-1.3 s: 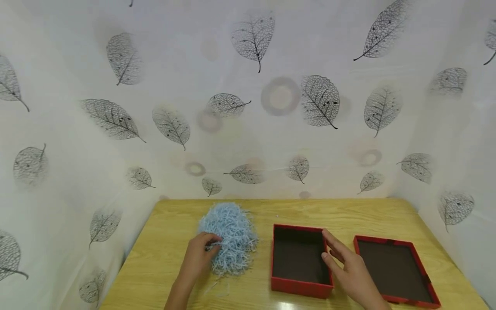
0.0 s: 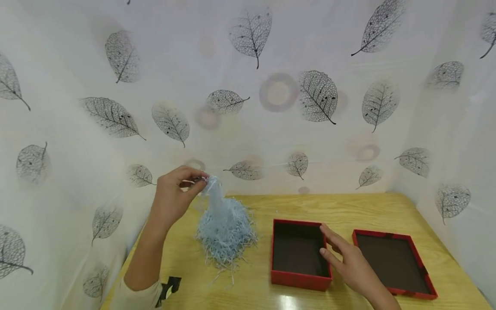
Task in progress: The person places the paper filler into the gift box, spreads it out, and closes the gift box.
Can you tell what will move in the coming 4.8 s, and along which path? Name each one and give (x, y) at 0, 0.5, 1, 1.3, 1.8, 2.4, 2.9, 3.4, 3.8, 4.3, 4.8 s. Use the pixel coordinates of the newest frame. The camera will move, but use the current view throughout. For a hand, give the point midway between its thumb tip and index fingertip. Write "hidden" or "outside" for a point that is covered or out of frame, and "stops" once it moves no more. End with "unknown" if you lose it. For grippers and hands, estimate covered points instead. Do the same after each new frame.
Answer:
light blue shredded paper filler: (223, 222) (231, 188) (288, 190) (294, 227) (293, 247) (294, 254) (294, 254) (225, 228) (223, 211) (228, 169) (270, 180)
left hand: (206, 181) (234, 149) (294, 149) (299, 187) (299, 234) (254, 216) (219, 202) (216, 201) (206, 179) (218, 156) (265, 169)

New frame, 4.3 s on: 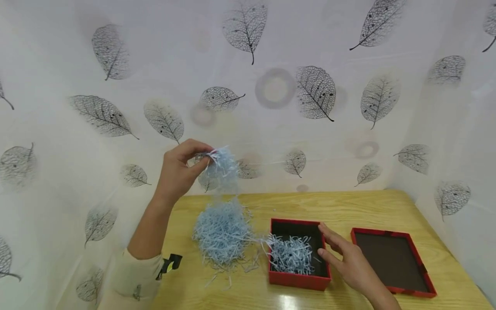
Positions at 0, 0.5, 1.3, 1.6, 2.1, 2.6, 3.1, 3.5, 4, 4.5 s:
light blue shredded paper filler: (222, 171) (266, 181) (298, 249) (301, 257) (298, 254) (298, 254) (226, 234) (221, 232) (217, 213) (223, 196)
left hand: (212, 156) (261, 170) (305, 235) (314, 250) (298, 236) (221, 206) (215, 217) (209, 204) (205, 176) (211, 158)

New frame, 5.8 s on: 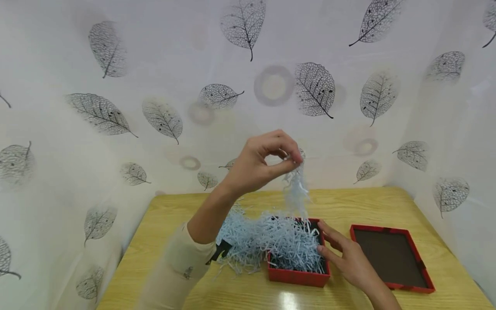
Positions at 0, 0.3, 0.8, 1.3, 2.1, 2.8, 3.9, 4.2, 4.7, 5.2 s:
light blue shredded paper filler: (291, 224) (295, 233) (296, 246) (292, 244) (283, 242) (294, 234) (302, 256) (297, 250) (294, 247) (286, 242)
left hand: (298, 164) (308, 185) (298, 228) (275, 222) (258, 229) (297, 208) (312, 256) (297, 239) (270, 238) (275, 223)

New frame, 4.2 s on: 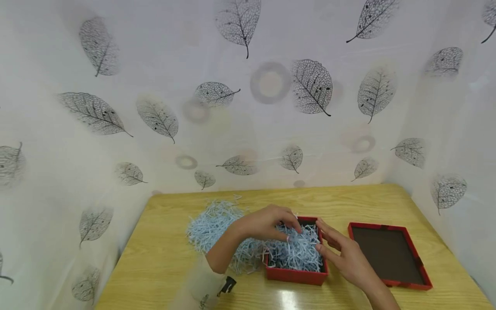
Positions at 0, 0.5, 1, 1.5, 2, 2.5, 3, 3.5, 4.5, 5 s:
light blue shredded paper filler: (295, 249) (292, 246) (283, 241) (299, 254) (299, 246) (295, 247) (291, 247) (293, 242) (301, 255) (297, 247)
left hand: (295, 238) (268, 238) (273, 222) (309, 250) (315, 257) (278, 232) (266, 237) (285, 227) (314, 248) (289, 242)

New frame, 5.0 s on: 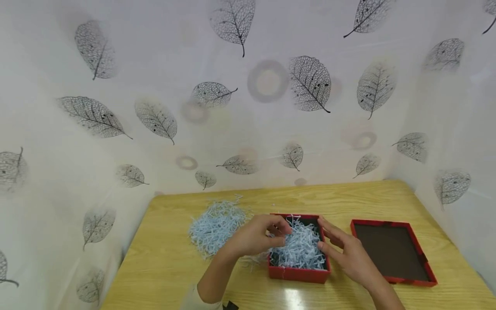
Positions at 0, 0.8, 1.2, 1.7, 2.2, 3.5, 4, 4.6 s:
light blue shredded paper filler: (298, 246) (300, 254) (296, 247) (296, 247) (229, 231) (295, 241) (304, 252) (298, 246)
left hand: (290, 241) (315, 242) (291, 224) (228, 239) (228, 236) (294, 224) (309, 247) (302, 233)

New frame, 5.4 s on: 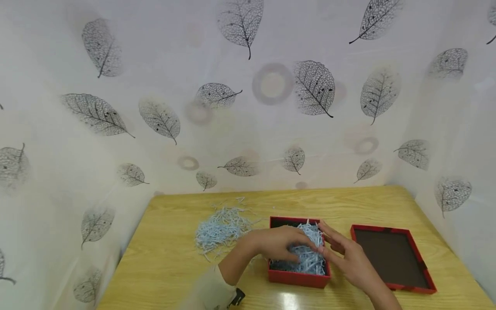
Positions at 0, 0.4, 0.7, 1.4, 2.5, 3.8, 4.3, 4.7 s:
light blue shredded paper filler: (304, 251) (303, 256) (306, 253) (224, 229) (244, 230) (299, 245) (306, 248) (305, 248)
left hand: (307, 257) (311, 252) (311, 255) (216, 220) (239, 228) (288, 237) (305, 255) (302, 254)

